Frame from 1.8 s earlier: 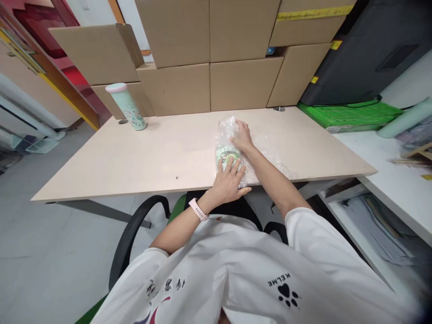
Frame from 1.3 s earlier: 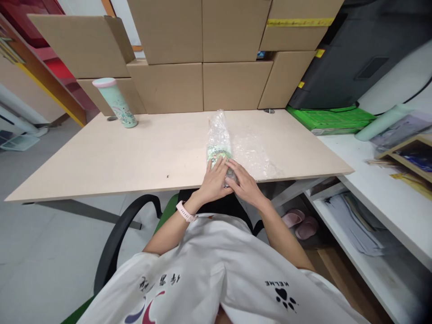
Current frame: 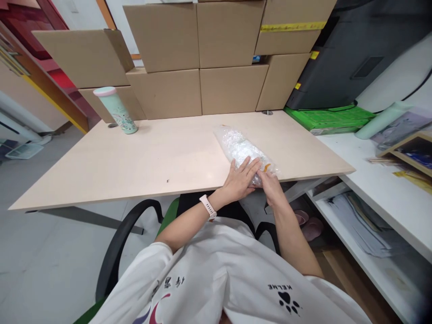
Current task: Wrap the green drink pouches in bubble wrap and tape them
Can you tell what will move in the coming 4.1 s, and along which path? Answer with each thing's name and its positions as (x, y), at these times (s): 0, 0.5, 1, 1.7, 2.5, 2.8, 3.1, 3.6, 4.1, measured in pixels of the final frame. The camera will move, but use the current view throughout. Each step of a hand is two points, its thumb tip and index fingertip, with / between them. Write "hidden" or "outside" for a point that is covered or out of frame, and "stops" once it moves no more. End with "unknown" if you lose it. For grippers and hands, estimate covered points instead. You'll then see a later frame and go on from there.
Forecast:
green and white drink pouch: (248, 158) (251, 160) (237, 185) (230, 192) (229, 197) (229, 195) (235, 176) (212, 163) (207, 168)
clear bubble wrap sheet: (244, 154) (245, 153) (234, 174) (226, 176) (225, 183) (226, 183) (228, 183) (210, 166) (207, 168)
left hand: (253, 188)/(266, 165) (257, 182)/(267, 169) (229, 205)/(250, 196) (233, 118)/(220, 130) (212, 162)/(222, 159) (210, 161)/(214, 157) (205, 154)/(212, 153) (216, 165)/(216, 149) (209, 160)/(207, 145)
right hand: (258, 170)/(250, 165) (272, 173)/(267, 178) (262, 183)/(238, 192) (234, 202)/(236, 206) (233, 205)/(229, 201) (234, 206)/(228, 198) (235, 196)/(231, 185) (213, 168)/(214, 158) (204, 166)/(200, 152)

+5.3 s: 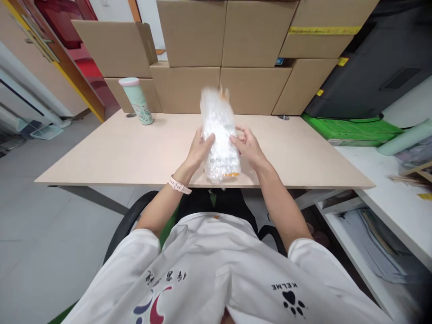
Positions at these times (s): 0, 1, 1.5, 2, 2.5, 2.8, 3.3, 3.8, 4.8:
green and white drink pouch: (222, 153) (207, 160) (186, 153) (228, 155) (208, 149) (197, 156) (199, 160) (201, 152) (200, 164)
clear bubble wrap sheet: (220, 140) (213, 148) (216, 153) (259, 154) (255, 155) (248, 155) (246, 155) (243, 152) (240, 152)
left hand: (215, 134)/(210, 123) (227, 170)/(222, 163) (176, 154)/(177, 141) (221, 182)/(221, 165) (211, 168)/(192, 147) (183, 170)/(177, 157) (190, 183)/(192, 179) stops
right hand: (230, 138)/(232, 127) (221, 159)/(220, 156) (238, 159)/(231, 158) (262, 152)/(256, 150) (213, 156)/(210, 139) (197, 172)/(201, 148) (204, 176)/(204, 166) (206, 160)/(205, 152) (212, 166)/(208, 163)

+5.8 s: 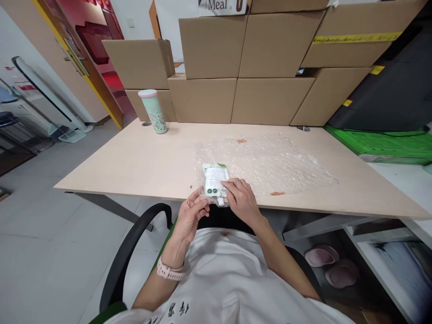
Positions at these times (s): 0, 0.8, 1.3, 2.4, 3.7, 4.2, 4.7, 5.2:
green and white drink pouch: (216, 180) (211, 179) (225, 178) (230, 180) (238, 178) (243, 178) (245, 182) (267, 180)
left hand: (207, 199)/(204, 189) (221, 199)/(206, 183) (231, 197)/(238, 181) (236, 204)/(241, 187) (245, 205)/(249, 185) (244, 203)/(259, 187) (238, 207)/(228, 182) (271, 210)/(286, 185)
right hand: (230, 190)/(220, 183) (219, 199)/(206, 189) (231, 183)/(225, 180) (244, 170)/(240, 170) (237, 183)/(232, 186) (261, 183)/(253, 179) (244, 205)/(243, 183) (276, 189)/(265, 188)

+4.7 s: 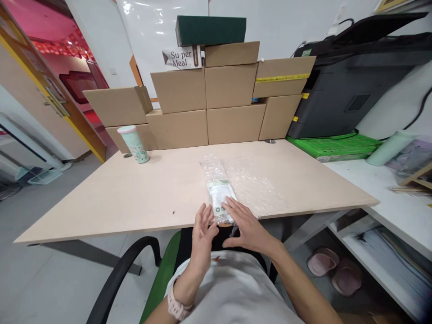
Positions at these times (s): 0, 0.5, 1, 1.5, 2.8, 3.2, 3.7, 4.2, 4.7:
green and white drink pouch: (223, 200) (241, 195) (241, 195) (237, 202) (237, 220) (233, 195) (220, 202) (219, 204) (223, 202)
clear bubble wrap sheet: (238, 187) (238, 186) (238, 184) (234, 190) (235, 211) (232, 201) (220, 204) (219, 205) (224, 205)
left hand: (218, 226)/(206, 202) (250, 223)/(256, 197) (247, 215)/(264, 201) (249, 225)/(264, 216) (245, 199)/(248, 188) (230, 200)/(231, 182) (223, 205)/(223, 183) (226, 205)/(225, 186) (213, 202)/(207, 192)
right hand: (224, 223)/(221, 201) (250, 201)/(242, 202) (273, 210)/(272, 217) (249, 215)/(238, 207) (241, 227)/(238, 229) (236, 226)/(234, 229) (226, 207)/(220, 187) (226, 203)/(220, 187) (237, 193)/(233, 183)

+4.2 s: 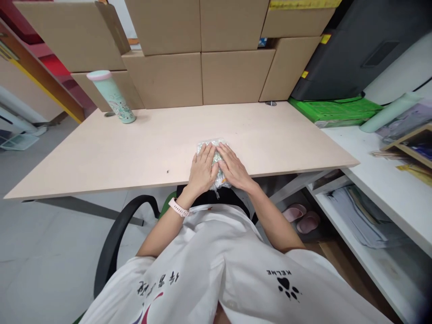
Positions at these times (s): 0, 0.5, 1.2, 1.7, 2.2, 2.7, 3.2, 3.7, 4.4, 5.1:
green and white drink pouch: (213, 164) (217, 162) (218, 161) (231, 154) (193, 161) (216, 159) (226, 153) (223, 152) (209, 160) (211, 162)
clear bubble wrap sheet: (213, 165) (217, 165) (225, 140) (238, 146) (231, 150) (256, 151) (256, 147) (249, 145) stops
left hand: (220, 164)/(219, 146) (207, 162)/(201, 152) (210, 157)/(200, 143) (230, 177)/(229, 165) (184, 169)/(179, 153) (205, 168)/(205, 169) (206, 180)/(204, 168) (201, 182)/(208, 178) (200, 184)/(207, 181) (195, 185)/(204, 192)
right hand: (220, 162)/(214, 147) (231, 153)/(228, 144) (254, 124)/(249, 114) (246, 143)/(237, 149) (214, 161)/(209, 154) (241, 158)/(237, 158) (224, 158)/(224, 149) (225, 152)/(222, 140) (214, 157)/(211, 152) (219, 164)/(212, 165)

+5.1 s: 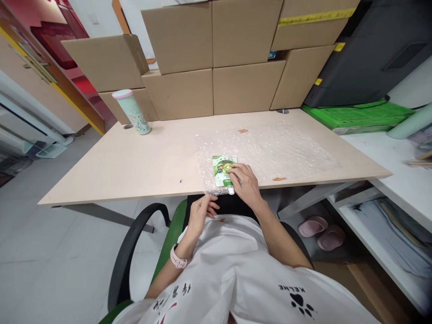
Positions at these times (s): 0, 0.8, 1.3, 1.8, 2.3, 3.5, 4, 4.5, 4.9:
green and white drink pouch: (224, 171) (222, 172) (226, 172) (248, 166) (248, 166) (221, 161) (250, 165) (234, 167) (244, 164)
clear bubble wrap sheet: (265, 157) (261, 157) (261, 156) (261, 155) (254, 151) (249, 155) (259, 154) (246, 154) (242, 151)
left hand: (208, 193)/(217, 201) (227, 194)/(228, 181) (210, 194)/(214, 163) (248, 153)/(252, 153) (251, 148)/(241, 150) (229, 181)/(224, 169) (264, 186)/(268, 178) (246, 189)/(250, 177) (250, 185)/(250, 157)
right hand: (233, 173)/(225, 173) (229, 177)/(221, 175) (218, 193)/(213, 185) (257, 163)/(259, 171) (266, 165)/(263, 163) (234, 179)/(228, 176) (272, 182)/(265, 183) (242, 191)/(239, 174) (247, 184)/(242, 187)

